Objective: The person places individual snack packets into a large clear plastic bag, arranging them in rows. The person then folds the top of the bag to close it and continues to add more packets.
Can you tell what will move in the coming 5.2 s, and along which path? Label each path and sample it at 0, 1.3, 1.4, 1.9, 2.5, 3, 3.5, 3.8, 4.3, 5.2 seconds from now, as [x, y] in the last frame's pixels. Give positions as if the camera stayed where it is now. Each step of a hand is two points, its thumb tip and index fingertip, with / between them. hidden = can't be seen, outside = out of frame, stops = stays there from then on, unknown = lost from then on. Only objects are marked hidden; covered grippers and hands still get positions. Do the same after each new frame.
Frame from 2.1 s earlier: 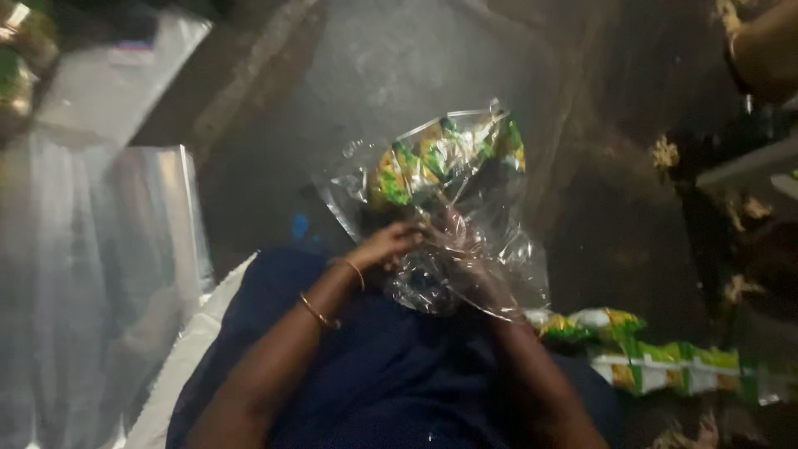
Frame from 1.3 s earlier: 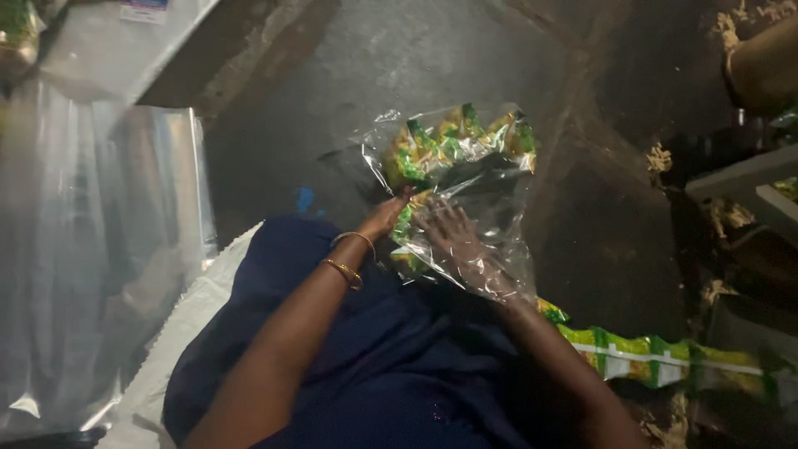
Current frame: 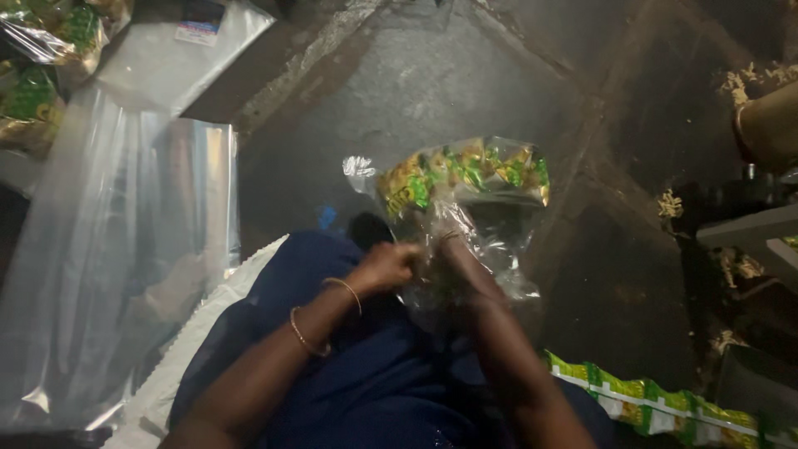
large clear plastic bag: [464, 222] [500, 253] [501, 257] [490, 249] [496, 243] [489, 237] [494, 256] [506, 267] [501, 273] [488, 259]
strip of green snack packets: [459, 172] [487, 201] [487, 201] [484, 202] [497, 201] [496, 196] [496, 210] [503, 215] [504, 209] [490, 206]
left hand: [409, 268]/[421, 252] [407, 225]/[397, 201] [407, 227]/[396, 201] [413, 215]/[409, 207] [410, 211]/[411, 193] [391, 194]/[392, 186] [438, 237]/[434, 241] [451, 252]/[438, 269] [440, 277]/[439, 278] [437, 273]/[431, 260]
right hand: [410, 204]/[423, 182] [486, 301]/[491, 287] [486, 303]/[489, 297] [419, 262]/[412, 230] [432, 231]/[437, 207] [427, 215]/[445, 206] [443, 216]/[450, 200] [464, 263]/[472, 238] [427, 259]/[443, 233] [419, 252]/[422, 229]

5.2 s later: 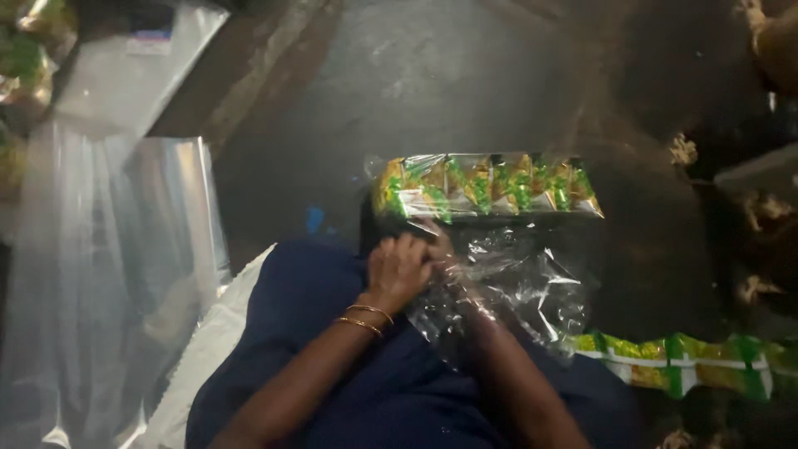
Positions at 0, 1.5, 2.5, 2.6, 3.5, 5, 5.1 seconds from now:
large clear plastic bag: [493, 243] [467, 226] [484, 171] [484, 171] [484, 171] [486, 182] [483, 190]
strip of green snack packets: [489, 187] [470, 150] [509, 147] stops
strip of green snack packets: [683, 364] [794, 396] [688, 386] [685, 388] [695, 415] [751, 443] [726, 415]
left hand: [442, 268]/[434, 255] [425, 196]/[427, 156] [483, 292]/[481, 257] [486, 287]/[481, 253] [478, 261]/[477, 249] [476, 263]/[483, 247] [474, 279]/[489, 259]
right hand: [420, 243]/[421, 219] [529, 329]/[521, 308] [493, 304]/[523, 281] [484, 307]/[504, 274] [499, 317]/[502, 275] [470, 284]/[475, 252] [472, 260]/[478, 239]

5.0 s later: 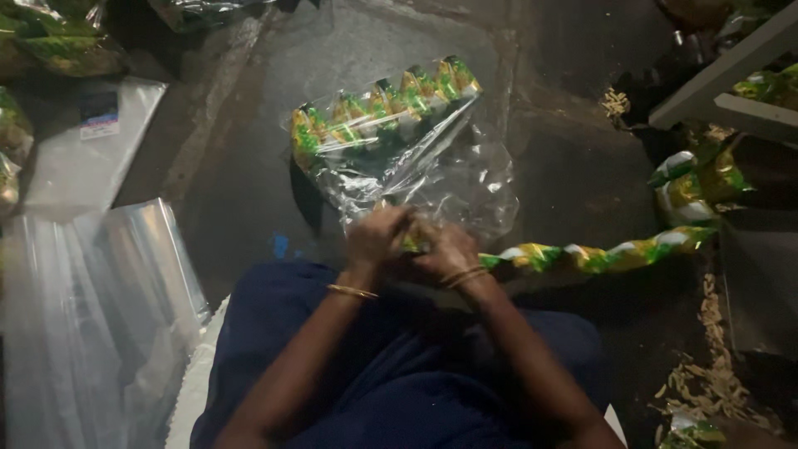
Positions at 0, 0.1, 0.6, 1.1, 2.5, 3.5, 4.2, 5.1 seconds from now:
large clear plastic bag: [405, 156] [405, 163] [396, 191] [390, 193] [392, 182] [402, 173] [410, 175] [412, 166]
strip of green snack packets: [586, 256] [597, 259] [600, 260] [608, 267] [598, 281] [563, 231] [547, 228] [512, 238]
left hand: [409, 225]/[412, 210] [412, 239]/[420, 218] [464, 317]/[460, 312] [425, 294]/[432, 282] [454, 214]/[458, 201] [415, 217]/[428, 207] [432, 219]/[431, 208] [409, 220]/[416, 210]
right hand: [424, 253]/[422, 225] [419, 231]/[422, 213] [440, 210]/[455, 199] [466, 198]/[490, 174] [531, 264]/[518, 236] [434, 200]/[436, 185] [484, 238]/[484, 210] [449, 230]/[426, 210]

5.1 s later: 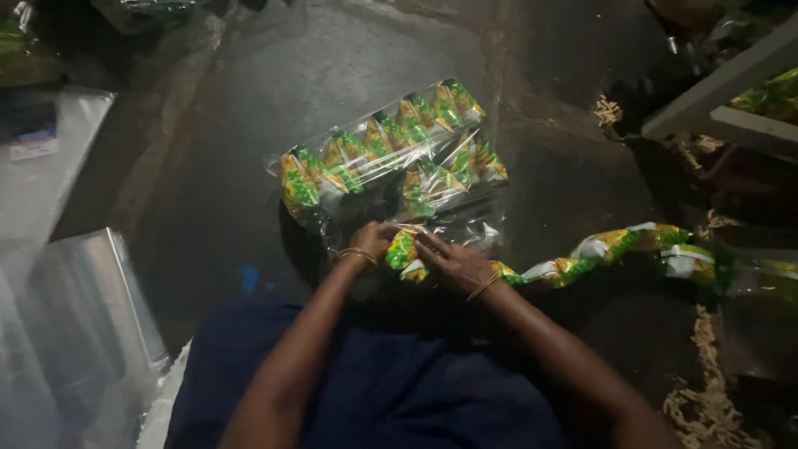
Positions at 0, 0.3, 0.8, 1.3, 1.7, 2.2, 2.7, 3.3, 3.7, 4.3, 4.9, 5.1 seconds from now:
large clear plastic bag: [393, 181] [394, 181] [399, 172] [397, 176] [404, 177] [403, 182] [399, 180] [397, 177] [403, 174] [401, 171] [405, 168] [397, 166]
strip of green snack packets: [505, 272] [490, 268] [471, 264] [456, 258] [447, 246] [422, 265] [412, 212] [410, 198] [411, 195] [405, 187] [403, 184] [393, 183]
left hand: [390, 241]/[398, 230] [387, 231]/[390, 220] [372, 240]/[365, 200] [387, 242]/[379, 223] [383, 240]/[380, 233] [382, 251]/[378, 232] [372, 252]/[376, 231] [350, 247]/[347, 238] [369, 252]/[355, 226] [373, 250]/[370, 240] [361, 250]/[358, 239] [361, 247]/[357, 242]
right hand: [436, 260]/[412, 240] [435, 258]/[414, 236] [400, 253]/[408, 213] [398, 227]/[403, 219] [409, 252]/[413, 218] [498, 280]/[472, 267] [413, 281]/[387, 268] [394, 268]/[386, 226] [379, 252]/[391, 233] [378, 237]/[391, 224] [457, 318]/[442, 272] [399, 305]/[376, 270]

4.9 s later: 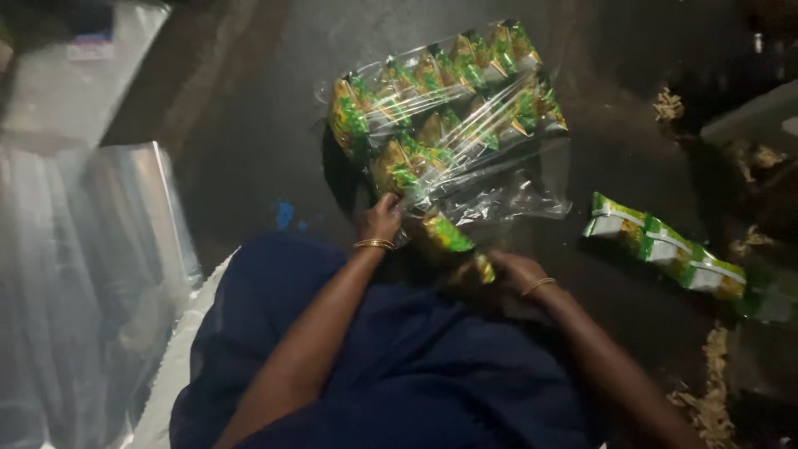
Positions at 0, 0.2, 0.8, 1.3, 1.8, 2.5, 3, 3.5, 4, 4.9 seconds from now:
large clear plastic bag: [455, 131] [449, 127] [453, 126] [453, 127] [453, 127] [457, 133] [443, 155] [442, 160] [442, 157] [474, 163]
strip of green snack packets: [455, 143] [449, 137] [447, 135] [451, 137] [458, 128] [472, 143] [445, 146] [453, 133] [466, 132] [528, 143]
strip of green snack packets: [692, 259] [692, 259] [692, 259] [692, 259] [692, 259] [692, 259] [692, 259] [692, 259] [692, 259] outside
left hand: [397, 208]/[396, 196] [399, 203]/[395, 198] [376, 195]/[374, 191] [368, 197]/[360, 191] [365, 201]/[364, 180] [382, 226]/[382, 195] [384, 280]/[402, 251] [421, 231]/[424, 203] [448, 213]/[453, 177] [448, 197]/[460, 171]
right hand: [487, 285]/[478, 239] [433, 262]/[417, 223] [419, 233]/[413, 188] [413, 227]/[425, 184] [390, 211]/[416, 174] [386, 212]/[408, 185] [375, 249]/[383, 225] [369, 247]/[374, 226] [447, 208]/[460, 191] [615, 205]/[655, 188]

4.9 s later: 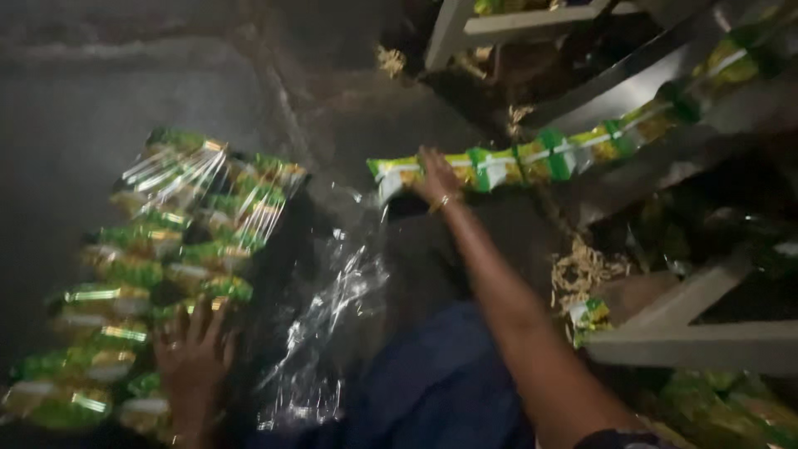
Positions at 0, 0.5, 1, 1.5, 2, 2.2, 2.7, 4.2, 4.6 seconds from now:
large clear plastic bag: [224, 287] [235, 247] [171, 327] [171, 327] [171, 327] [143, 304] [109, 328] [122, 336] [118, 345]
strip of green snack packets: [212, 281] [218, 238] outside stops
strip of green snack packets: [561, 156] [600, 118] [541, 353] outside [480, 423] [479, 393] [455, 354] [433, 391] [429, 419]
left hand: [238, 329]/[226, 296] [216, 299]/[212, 272] [293, 305]/[240, 259] [226, 309]/[231, 285] [238, 327]/[262, 303] [188, 340]/[172, 323] [275, 375]/[266, 346] [288, 367]/[290, 363] [211, 362]/[208, 341]
right hand: [406, 182]/[423, 144] [411, 190]/[408, 155] [335, 283]/[324, 268] [335, 330]/[319, 286] [336, 362]/[315, 316] [342, 320]/[349, 275] [330, 321]/[345, 267] [302, 320]/[319, 264] [275, 400]/[270, 342]

